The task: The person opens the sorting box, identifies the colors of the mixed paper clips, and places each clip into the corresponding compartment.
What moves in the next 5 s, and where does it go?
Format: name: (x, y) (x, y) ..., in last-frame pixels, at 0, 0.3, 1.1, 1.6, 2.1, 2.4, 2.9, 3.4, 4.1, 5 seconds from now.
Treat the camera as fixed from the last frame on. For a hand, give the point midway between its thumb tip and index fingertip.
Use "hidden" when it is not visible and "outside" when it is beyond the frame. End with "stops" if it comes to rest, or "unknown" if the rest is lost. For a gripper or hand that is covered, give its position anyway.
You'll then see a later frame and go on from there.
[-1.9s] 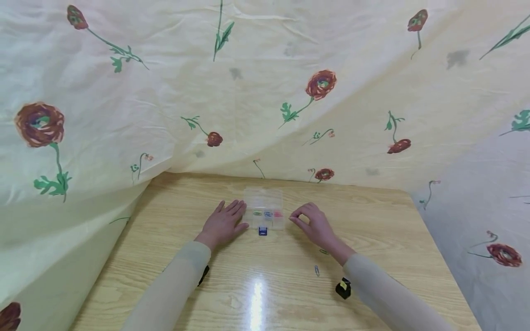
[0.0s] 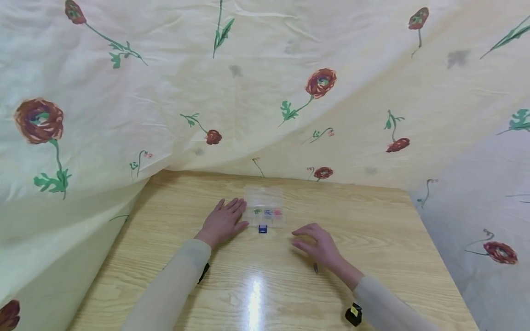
blue paper clip: (316, 268) (316, 268) (316, 268) (317, 264) (316, 260) (318, 261) (317, 260) (317, 262) (313, 255) (272, 206)
right hand: (302, 239) (313, 252) (323, 267) (322, 265) (324, 261) (326, 262) (326, 263) (325, 262) (321, 252) (284, 206)

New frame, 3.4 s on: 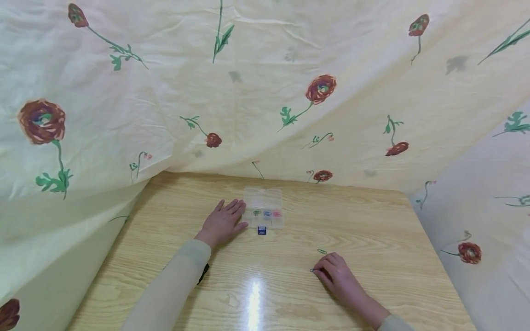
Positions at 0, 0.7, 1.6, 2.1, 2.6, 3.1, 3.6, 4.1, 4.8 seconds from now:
blue paper clip: (313, 270) (309, 262) (270, 211) (268, 213) hidden hidden hidden hidden hidden
right hand: (322, 271) (318, 260) (282, 211) (280, 211) (307, 213) (325, 228) (329, 240) (331, 247) (330, 248)

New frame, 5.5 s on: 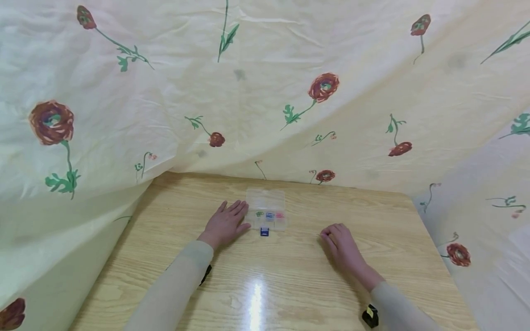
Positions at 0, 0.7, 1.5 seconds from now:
green paper clip: (321, 234) (273, 210) (260, 212)
right hand: (330, 236) (283, 211) (270, 211)

